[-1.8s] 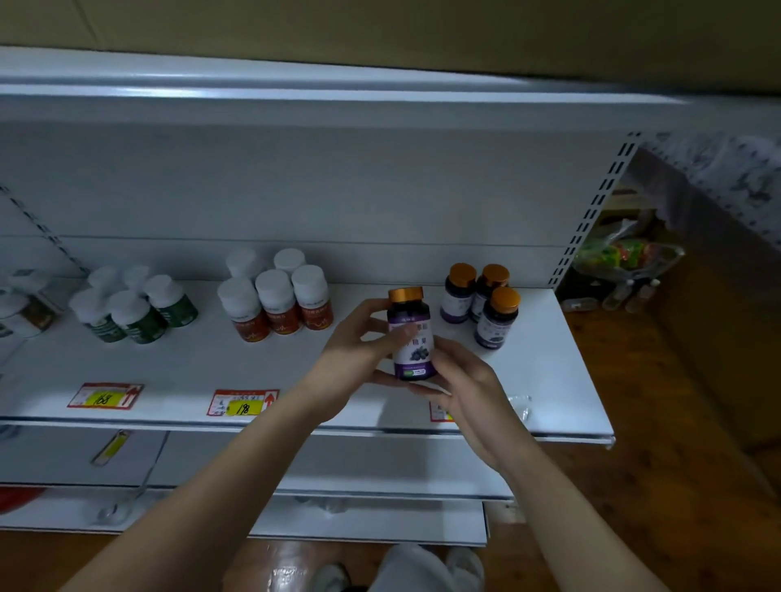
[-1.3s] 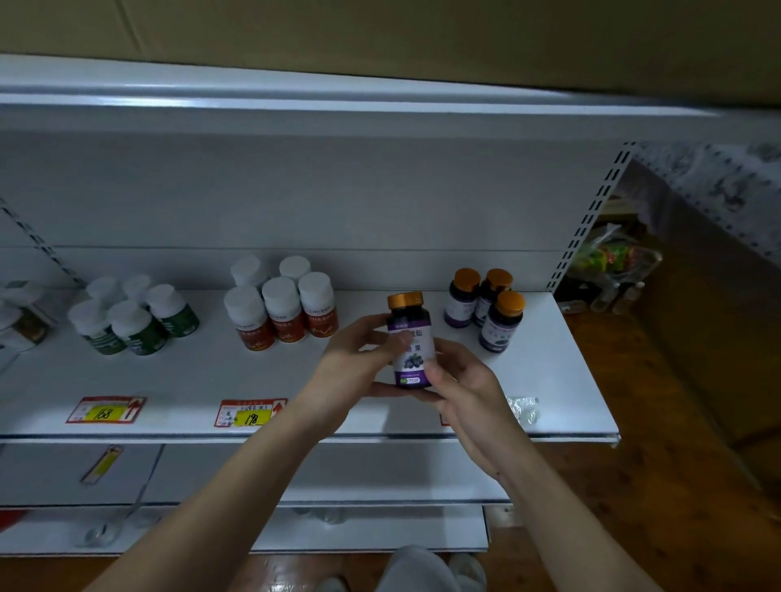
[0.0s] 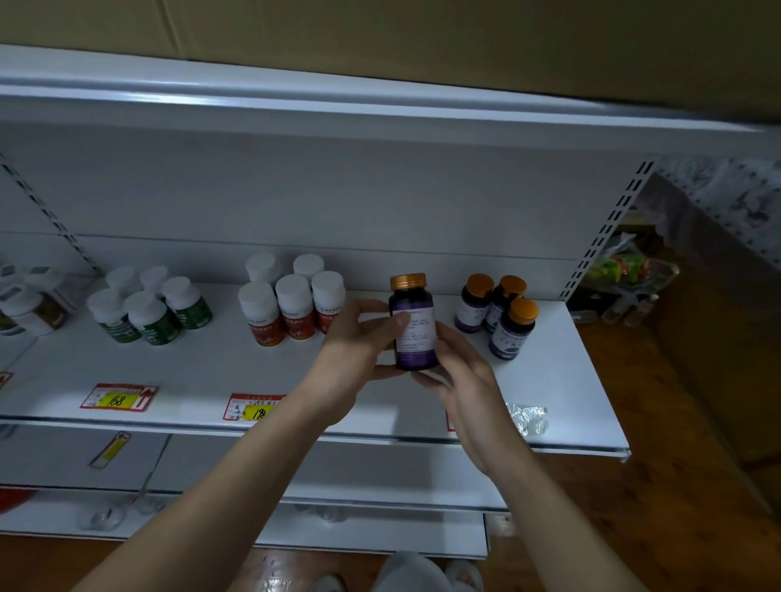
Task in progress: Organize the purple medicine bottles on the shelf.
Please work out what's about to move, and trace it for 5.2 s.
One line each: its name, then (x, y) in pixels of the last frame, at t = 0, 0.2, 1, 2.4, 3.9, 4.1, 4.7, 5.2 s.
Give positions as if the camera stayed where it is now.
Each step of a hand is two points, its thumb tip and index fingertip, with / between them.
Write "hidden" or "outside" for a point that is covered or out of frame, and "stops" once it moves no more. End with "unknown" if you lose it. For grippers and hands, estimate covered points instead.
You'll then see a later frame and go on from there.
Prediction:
purple medicine bottle with orange cap: (414, 322) (413, 327) (417, 332) (431, 287) (470, 310) (473, 321) (483, 326) (482, 321)
left hand: (402, 317)/(393, 309) (401, 318)/(400, 314) (411, 321)/(410, 311) (420, 280)/(419, 239) (461, 334)/(457, 286) (466, 340)/(463, 302) (481, 346)/(469, 313) (494, 281)/(486, 271)
right hand: (428, 343)/(419, 320) (422, 348)/(419, 323) (425, 335)/(423, 315) (449, 288)/(451, 244) (465, 338)/(470, 286) (501, 355)/(496, 335) (511, 373)/(532, 345) (514, 371)/(532, 346)

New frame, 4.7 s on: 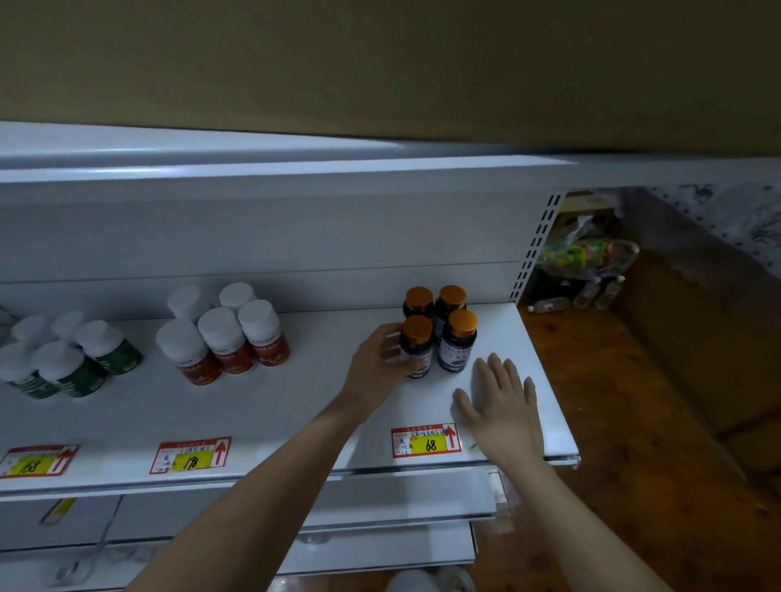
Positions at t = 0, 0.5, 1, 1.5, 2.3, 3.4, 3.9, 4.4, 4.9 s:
purple medicine bottle with orange cap: (417, 305) (421, 303) (401, 287) (375, 360) (359, 375) (359, 369) (359, 375) (356, 375) (355, 380)
left hand: (423, 363)/(410, 329) (431, 295)/(425, 284) (406, 268)/(395, 262) (368, 309)/(370, 316) (362, 351)/(346, 331) (350, 353)/(342, 321) (363, 368)/(355, 326) (346, 359)/(351, 336) (359, 372)/(357, 338)
right hand: (459, 387)/(480, 354) (461, 385)/(481, 355) (462, 384)/(478, 357) (413, 381)/(401, 361) (358, 408)/(380, 368) (375, 385)/(367, 353) (353, 406)/(373, 356) (362, 406)/(370, 357) (374, 387)/(369, 358)

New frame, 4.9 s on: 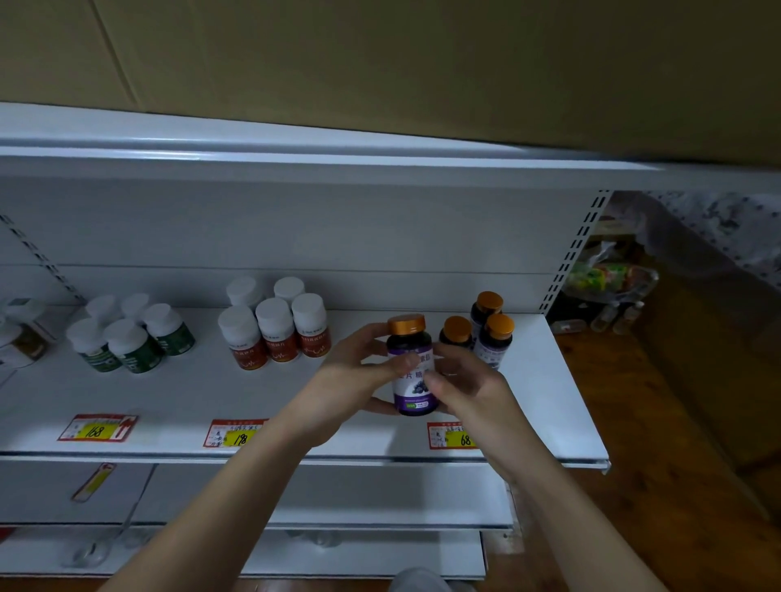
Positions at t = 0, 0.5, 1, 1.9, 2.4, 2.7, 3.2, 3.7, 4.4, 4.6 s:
purple medicine bottle with orange cap: (411, 365) (417, 340) (420, 315) (411, 285) (405, 285) (410, 289) (426, 303) (436, 277) (455, 308) (452, 313)
left hand: (416, 357)/(411, 329) (413, 381)/(425, 310) (409, 346)/(417, 271) (399, 250)/(405, 306) (396, 297)/(395, 232) (399, 318)/(401, 255) (428, 312)/(428, 268) (450, 280)/(427, 254) (466, 306)/(465, 295) (461, 299)/(458, 298)
right hand: (427, 373)/(423, 347) (425, 369)/(424, 320) (426, 346)/(432, 286) (435, 245)/(422, 312) (416, 288)/(422, 251) (419, 312)/(424, 266) (462, 323)/(463, 293) (526, 363)/(529, 349) (519, 378)/(520, 361) (517, 379)/(519, 364)

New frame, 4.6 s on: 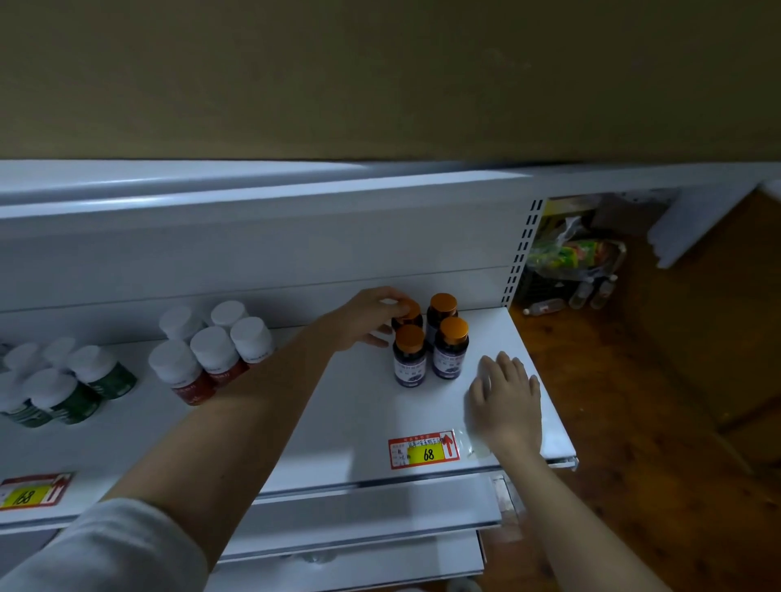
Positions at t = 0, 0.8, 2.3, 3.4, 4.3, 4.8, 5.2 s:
purple medicine bottle with orange cap: (442, 312) (445, 311) (331, 392) (250, 393) (355, 366) (381, 358) (411, 378)
left hand: (412, 305)/(410, 304) (444, 320)/(446, 299) (328, 342)/(321, 349) (274, 377)/(276, 349) (356, 345)/(367, 337) (384, 377)/(385, 327) (405, 414)/(420, 333)
right hand: (480, 381)/(482, 364) (480, 378)/(483, 358) (356, 396)/(347, 371) (269, 413)/(294, 375) (378, 370)/(368, 343) (386, 385)/(386, 337) (408, 405)/(413, 333)

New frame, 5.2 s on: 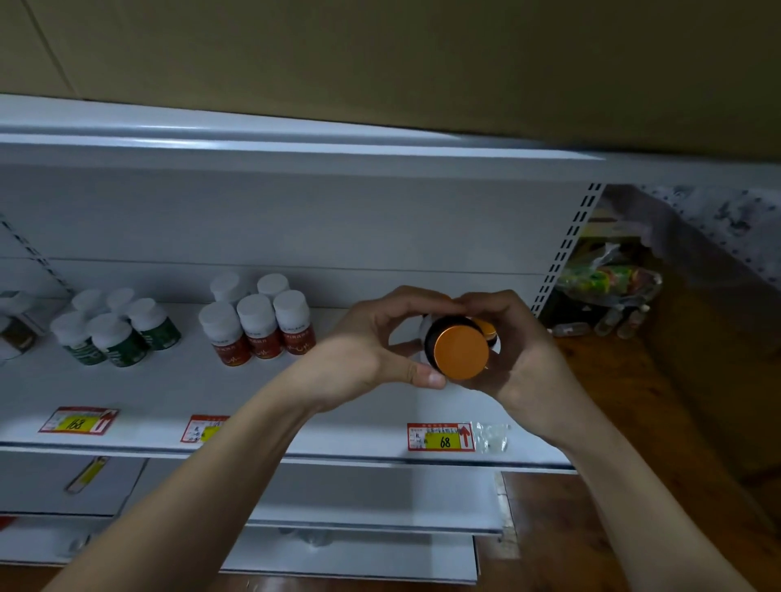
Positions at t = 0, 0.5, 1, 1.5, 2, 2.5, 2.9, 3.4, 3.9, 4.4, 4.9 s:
purple medicine bottle with orange cap: (455, 347) (454, 313) (453, 308) (445, 310) (437, 327) (471, 287) (493, 276) (476, 310) (477, 320) (478, 333) (478, 333)
purple medicine bottle with orange cap: (486, 334) (486, 334) (486, 334) (486, 334) (486, 334) (486, 334) (486, 334) (486, 334) (480, 345) (497, 317) (436, 361)
left hand: (440, 385)/(463, 312) (441, 344)/(452, 279) (438, 257)/(444, 299) (432, 255)/(440, 293) (443, 339)/(447, 276) (476, 269)/(466, 249) (500, 272)/(495, 246) (472, 315)/(479, 295) (488, 346)/(493, 317) (498, 295)/(499, 274) (442, 311)/(424, 307)
right hand: (442, 379)/(459, 309) (456, 349)/(465, 275) (475, 255)/(442, 286) (460, 248)/(435, 281) (440, 351)/(447, 294) (520, 340)/(515, 325) (513, 383)/(517, 363) (516, 384)/(518, 364) (517, 384)/(516, 366) (540, 367)/(530, 355) (459, 381)/(439, 360)

